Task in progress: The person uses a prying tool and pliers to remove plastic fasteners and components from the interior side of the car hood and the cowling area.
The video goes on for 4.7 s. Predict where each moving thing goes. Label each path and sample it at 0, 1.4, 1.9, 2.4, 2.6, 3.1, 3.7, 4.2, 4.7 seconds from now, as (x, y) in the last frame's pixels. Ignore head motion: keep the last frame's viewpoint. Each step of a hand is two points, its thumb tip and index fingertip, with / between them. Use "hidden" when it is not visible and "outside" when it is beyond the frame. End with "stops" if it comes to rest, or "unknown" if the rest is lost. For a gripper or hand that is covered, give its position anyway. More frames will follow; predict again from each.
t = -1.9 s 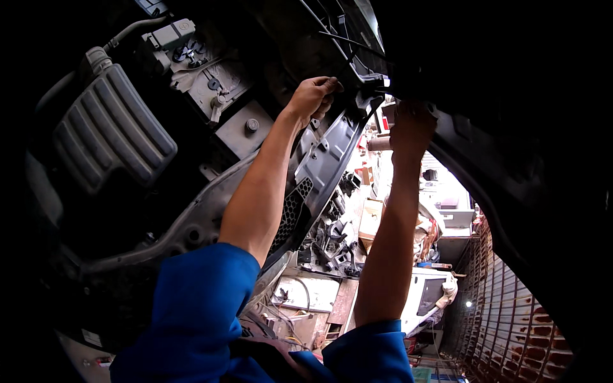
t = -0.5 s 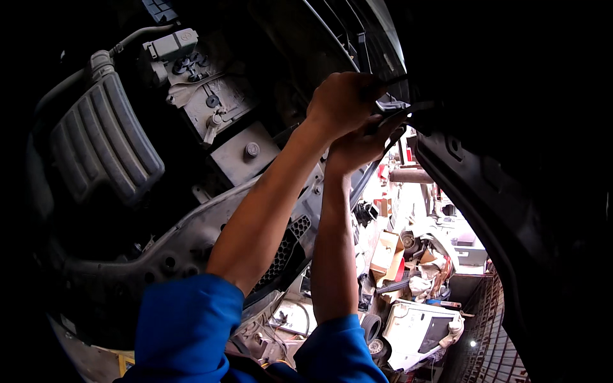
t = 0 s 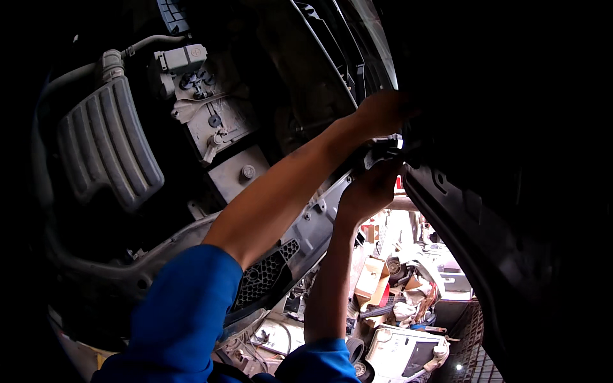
T-handle socket wrench: hidden (367, 98) (365, 96) (371, 112) (362, 113) (366, 114) (298, 97) (317, 95) (298, 57)
flat metal pry tool: (400, 156) (388, 194) (453, 178) (426, 185) (434, 174) (406, 178) (430, 163) (398, 191) (356, 209)
left hand: (418, 113)/(412, 108) (431, 119)/(429, 112) (431, 120)/(430, 108) (430, 123)/(421, 116) (430, 124)/(420, 115) (427, 127)/(415, 121) (337, 122)/(329, 114) (371, 128)/(368, 124) (396, 91)/(382, 83)
right hand: (384, 165)/(407, 156) (403, 176)/(397, 164) (479, 202)/(480, 202) (439, 197)/(431, 191) (450, 196)/(440, 180) (408, 189)/(394, 180) (453, 185)/(452, 174) (398, 219)/(390, 208) (346, 239)/(332, 228)

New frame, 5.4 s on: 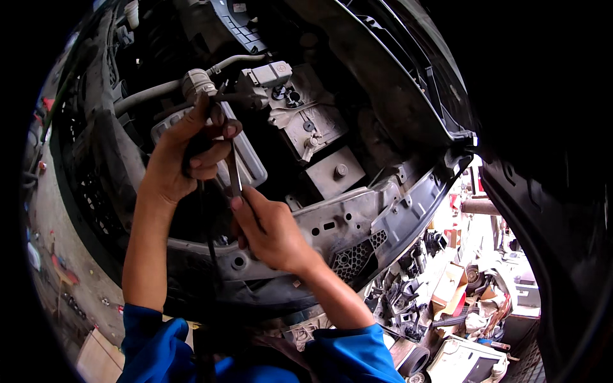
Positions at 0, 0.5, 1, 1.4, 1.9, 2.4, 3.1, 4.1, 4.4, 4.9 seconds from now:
T-handle socket wrench: (203, 191) (191, 188) (192, 190) (191, 190) (190, 193) (190, 191) (188, 192) (242, 375) outside outside
flat metal pry tool: (234, 177) (199, 173) (200, 179) (199, 179) (197, 182) (197, 183) (195, 184) (251, 373) outside outside
small black plastic clip: hidden hidden (364, 132) (311, 96) (291, 83) (288, 91) (288, 91) hidden hidden hidden
left hand: (196, 90)/(218, 113) (168, 118)/(178, 132) (170, 120)/(178, 138) (169, 119)/(178, 137) (171, 119)/(180, 139) (171, 119)/(179, 139) (168, 119)/(179, 140) (217, 313)/(243, 349) (230, 363)/outside outside
right hand: (247, 198)/(242, 188) (366, 158)/(358, 149) (362, 134)/(359, 132) (308, 97)/(310, 89) (289, 85)/(296, 80) (313, 120)/(324, 116) (310, 85)/(319, 87) (349, 366)/(338, 356) (254, 372)/(244, 357) outside

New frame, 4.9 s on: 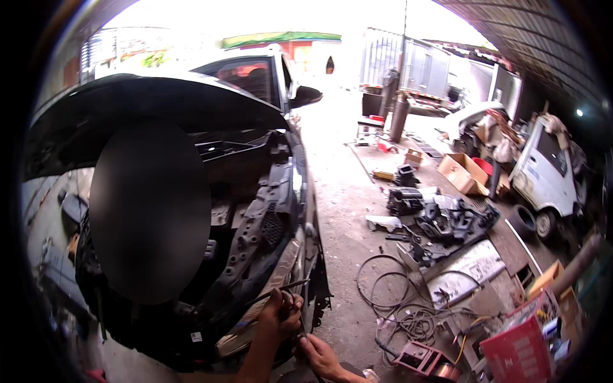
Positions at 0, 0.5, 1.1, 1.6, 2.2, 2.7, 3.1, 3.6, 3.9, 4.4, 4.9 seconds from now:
T-handle socket wrench: (290, 326) outside (134, 357) (127, 343) (139, 346) (144, 345) (147, 344) (147, 342) (149, 340) (151, 338) (154, 338)
flat metal pry tool: (301, 330) outside (154, 366) (150, 351) (164, 349) (173, 347) (171, 348) (172, 346) (176, 344) (175, 343) (168, 344)
left hand: (269, 290)/(288, 304) (223, 358)/(262, 371) (126, 338)/(131, 341) (119, 326)/(128, 330) (132, 326)/(142, 327) (135, 325)/(144, 325) (139, 325)/(147, 324) (141, 324)/(149, 321) (143, 322)/(151, 318) (146, 320)/(158, 326) (148, 317)/(161, 334)
right hand: (299, 342)/(297, 343) outside outside (151, 370)/(153, 370) (170, 371)/(170, 367) (177, 371)/(178, 369) (175, 371)/(177, 370) (176, 369)/(178, 371) (179, 366)/(181, 367) (177, 365)/(179, 365) (170, 367)/(172, 363)

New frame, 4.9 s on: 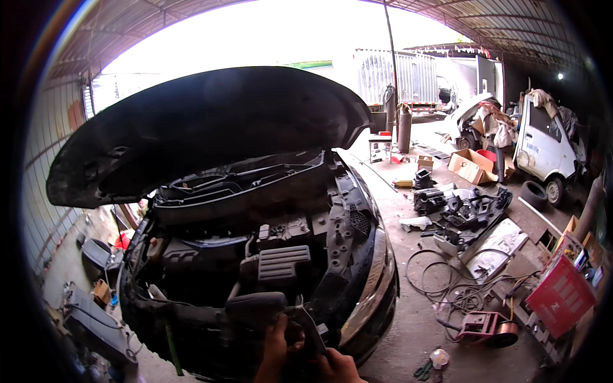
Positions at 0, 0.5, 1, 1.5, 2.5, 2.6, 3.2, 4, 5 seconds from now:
T-handle socket wrench: (290, 337) (294, 335) (295, 336) (305, 340) (309, 339) (309, 338) (314, 338) (306, 335) (307, 337)
flat metal pry tool: (314, 333) (317, 333) (318, 335) (322, 331) (323, 332) (323, 331) (331, 328) (346, 337) (342, 317)
left hand: (281, 316)/(298, 329) (282, 316)/(300, 319) (284, 317)/(305, 322) (296, 320)/(317, 329) (298, 317)/(322, 326) (298, 317)/(322, 326) (309, 322)/(325, 324) (307, 323)/(317, 328) (308, 325)/(317, 330)
right hand: (321, 357)/(319, 353) (323, 355)/(322, 353) (324, 356)/(324, 352) (327, 356)/(327, 351) (326, 351)/(326, 347) (327, 351)/(326, 346) (330, 348)/(327, 344) (338, 351)/(335, 347) (341, 341)/(342, 335)

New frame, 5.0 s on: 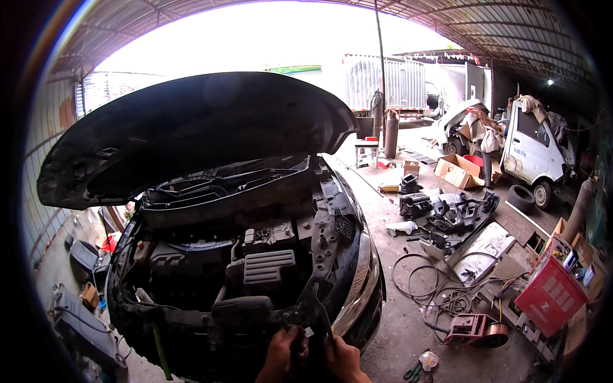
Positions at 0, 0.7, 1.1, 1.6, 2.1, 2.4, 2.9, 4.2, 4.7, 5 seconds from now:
flat metal pry tool: (327, 321) (309, 328) (310, 327) (311, 327) (283, 343) (314, 324) (304, 332) (332, 317) (275, 338) (326, 305)
right hand: (327, 344)/(328, 338) (316, 348)/(317, 347) (317, 344)/(320, 344) (316, 345)/(319, 347) (294, 358)/(292, 363) (314, 339)/(308, 346) (309, 347)/(315, 353) (326, 341)/(322, 338) (306, 354)/(304, 348) (332, 325)/(337, 329)

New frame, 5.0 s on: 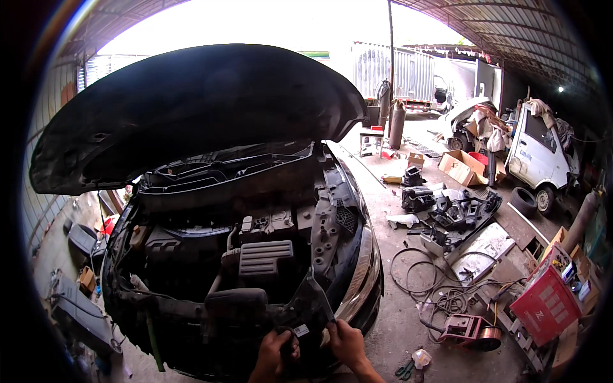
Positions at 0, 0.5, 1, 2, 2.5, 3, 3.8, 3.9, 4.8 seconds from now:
T-handle socket wrench: (284, 345) (291, 332) (268, 322) (176, 258) (162, 227) (176, 210) (197, 187) (198, 190) (179, 216)
flat metal pry tool: (324, 304) (294, 321) (301, 288) (279, 296) (247, 259) (234, 254) (209, 163) stops
left hand: (287, 332)/(292, 334) (294, 323)/(297, 325) (273, 314)/(278, 315) (172, 254)/(185, 256) (160, 224)/(170, 226) (174, 207)/(183, 207) (191, 153)/(197, 159) (193, 156)/(199, 163) (177, 183)/(182, 192)
right hand: (329, 325)/(333, 330) (308, 338)/(309, 335) (298, 311)/(299, 311) (265, 310)/(272, 305) (237, 281)/(241, 273) (228, 273)/(232, 278) (213, 174)/(213, 166) (211, 173)/(211, 165) (202, 170)/(209, 168)

